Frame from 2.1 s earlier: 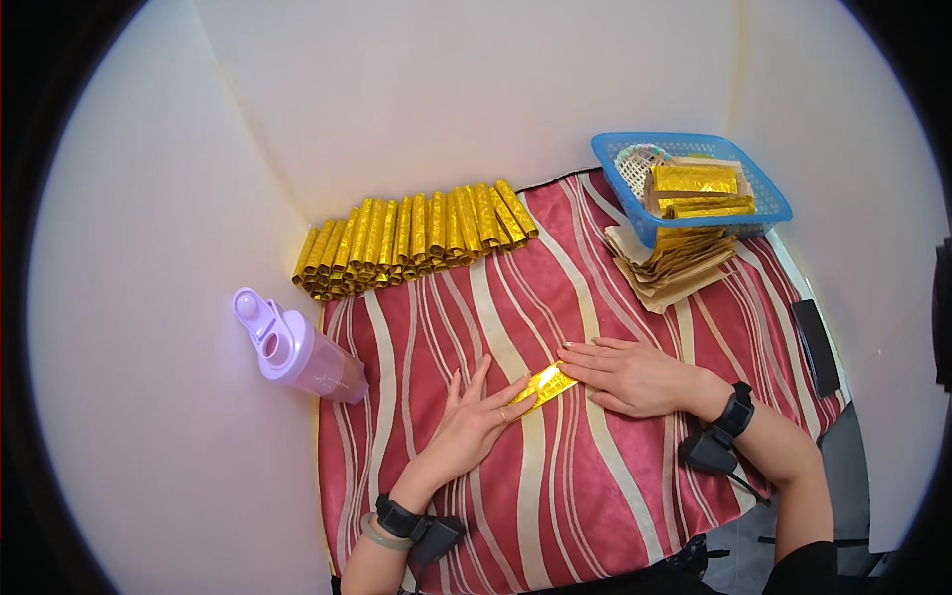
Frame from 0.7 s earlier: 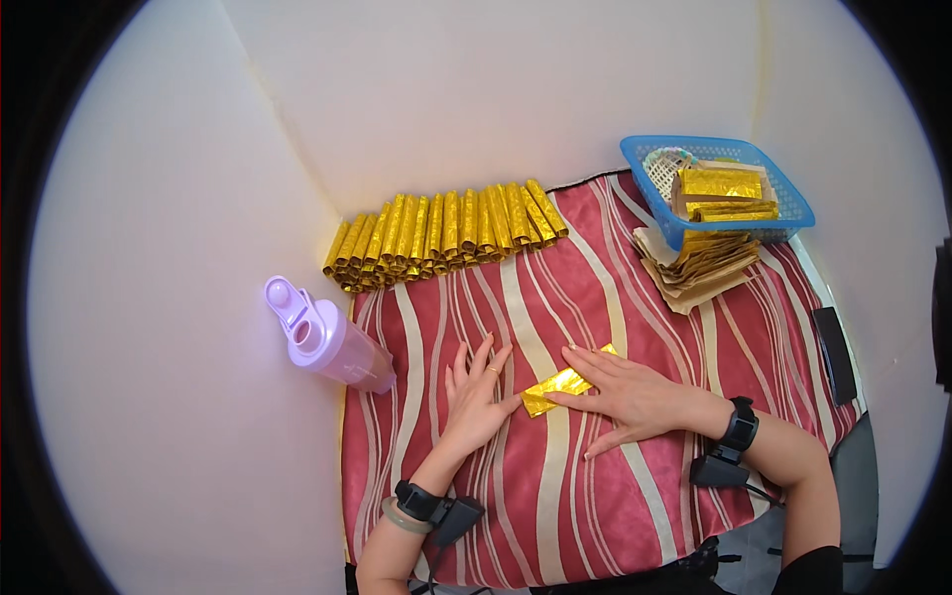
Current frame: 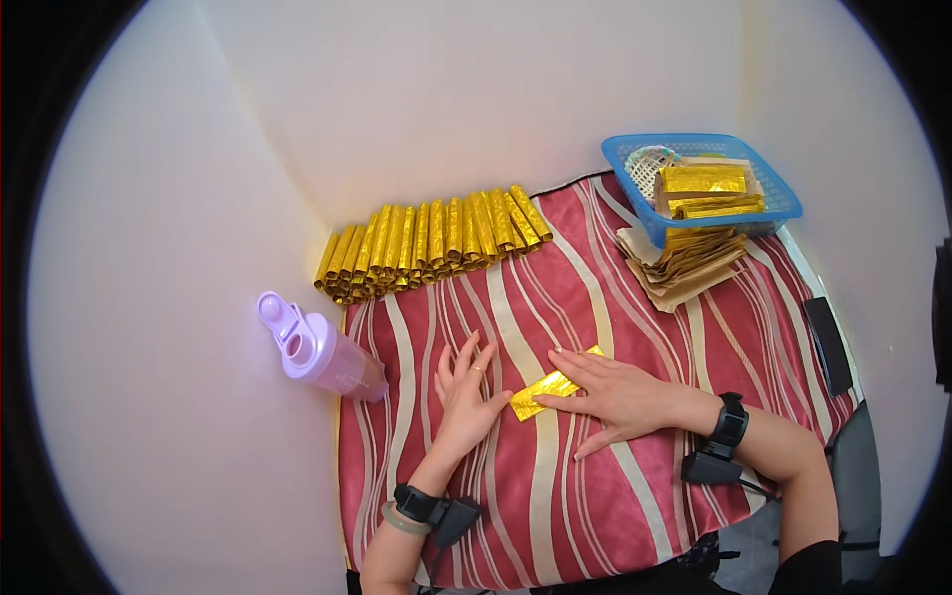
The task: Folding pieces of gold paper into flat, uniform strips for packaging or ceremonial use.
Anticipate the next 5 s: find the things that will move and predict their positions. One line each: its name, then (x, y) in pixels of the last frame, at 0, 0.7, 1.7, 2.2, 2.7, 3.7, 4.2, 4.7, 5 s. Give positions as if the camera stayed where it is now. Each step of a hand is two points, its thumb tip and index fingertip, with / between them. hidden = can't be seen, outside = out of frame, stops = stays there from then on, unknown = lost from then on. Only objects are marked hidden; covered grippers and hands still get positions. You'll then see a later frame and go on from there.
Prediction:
left hand: (507, 396)/(495, 348) (536, 451)/(541, 400) (539, 451)/(546, 403) (520, 416)/(525, 391) (499, 389)/(508, 382) (529, 431)/(524, 423) (523, 425)/(517, 419) (523, 424)/(516, 412) (524, 431)/(549, 404)

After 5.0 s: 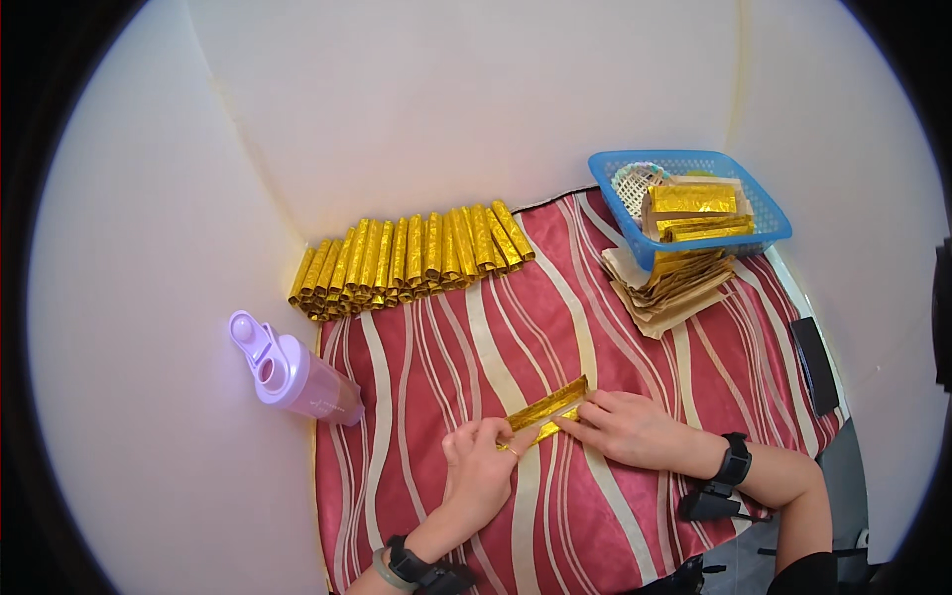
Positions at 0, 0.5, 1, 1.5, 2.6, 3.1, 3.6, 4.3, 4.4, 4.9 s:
left hand: (505, 456)/(531, 429) (504, 466)/(530, 438) (482, 478)/(504, 451) (491, 456)/(499, 432) (504, 431)/(501, 421) (498, 464)/(491, 452) (492, 445)/(493, 431) (499, 457)/(496, 440) (501, 463)/(497, 449) (497, 449)/(492, 437)
right hand: (592, 439)/(564, 418) (595, 437)/(567, 415) (602, 431)/(576, 409) (595, 433)/(586, 420) (583, 420)/(578, 401) (585, 427)/(583, 409) (579, 414)/(582, 403) (578, 422)/(583, 404) (581, 428)/(584, 408) (577, 415)/(581, 407)

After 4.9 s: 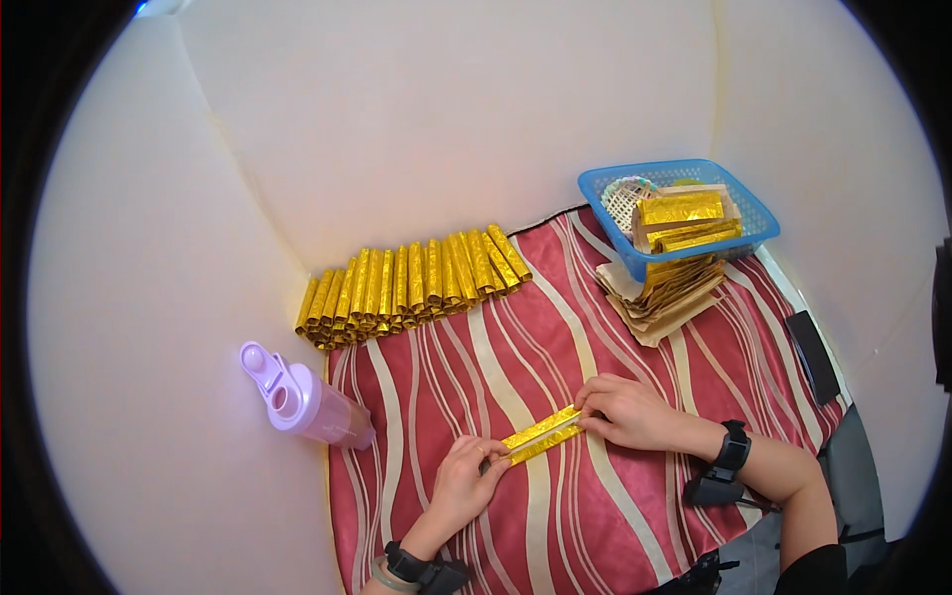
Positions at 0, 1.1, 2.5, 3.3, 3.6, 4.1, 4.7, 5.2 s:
folded gold paper strip: (540, 436) (542, 433) (537, 435) (538, 429) (536, 428) (537, 421) (543, 425) (547, 418)
left hand: (507, 464)/(501, 453) (498, 462)/(519, 435) (492, 459)/(501, 446) (499, 448)/(494, 439) (495, 449)/(490, 439) (496, 447)/(497, 436) (517, 454)/(529, 434) (521, 452)/(548, 428)
right hand: (583, 426)/(587, 418) (582, 424)/(589, 410) (590, 437)/(575, 415) (572, 411)/(574, 402) (573, 409)/(570, 399) (576, 410)/(575, 402) (586, 418)/(567, 413) (580, 410)/(565, 408)

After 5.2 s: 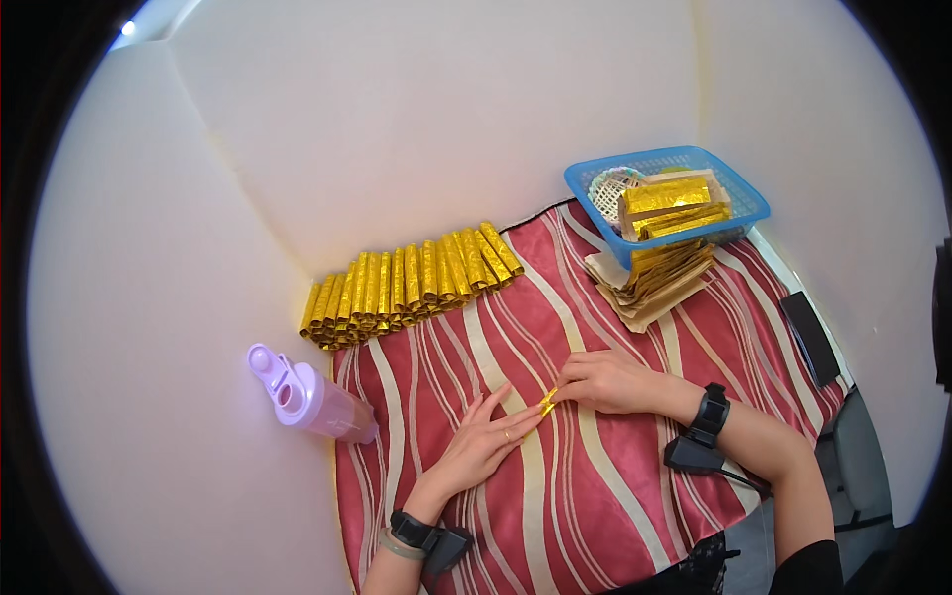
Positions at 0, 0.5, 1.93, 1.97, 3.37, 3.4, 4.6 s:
left hand: (519, 441)/(543, 417) (517, 442)/(544, 417) (512, 443)/(543, 419) (511, 443)/(543, 419) (482, 471)/(515, 444) (482, 473)/(512, 445) (490, 475)/(512, 450)
right hand: (574, 398)/(559, 397) (584, 408)/(563, 402) (581, 448)/(547, 409) (581, 447)/(547, 409) unknown

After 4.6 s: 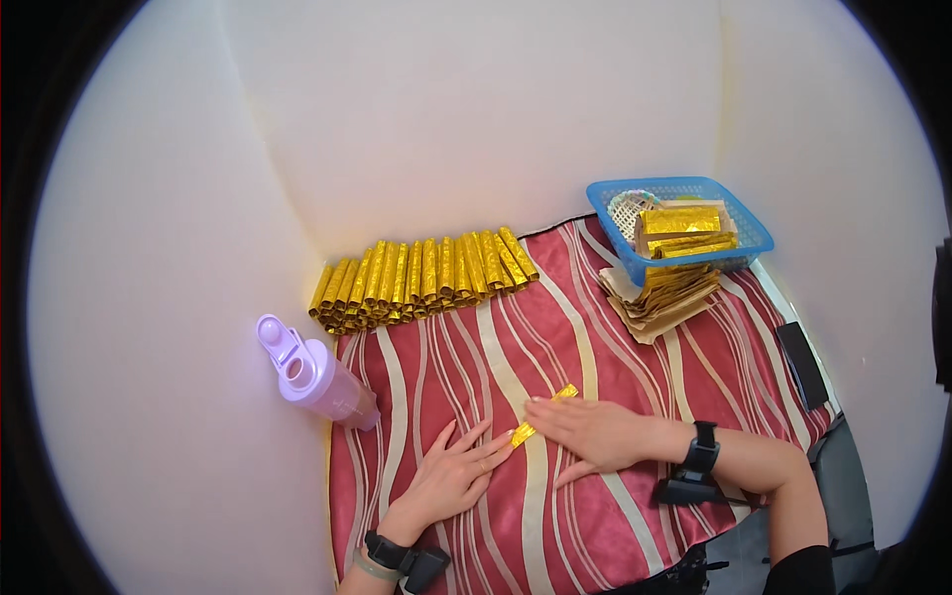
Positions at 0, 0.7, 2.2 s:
left hand: (488, 472)/(512, 449) (487, 473)/(511, 450) (530, 432)/(547, 412)
right hand: (557, 487)/(532, 413) (576, 459)/(552, 398) (583, 415)/(562, 394)

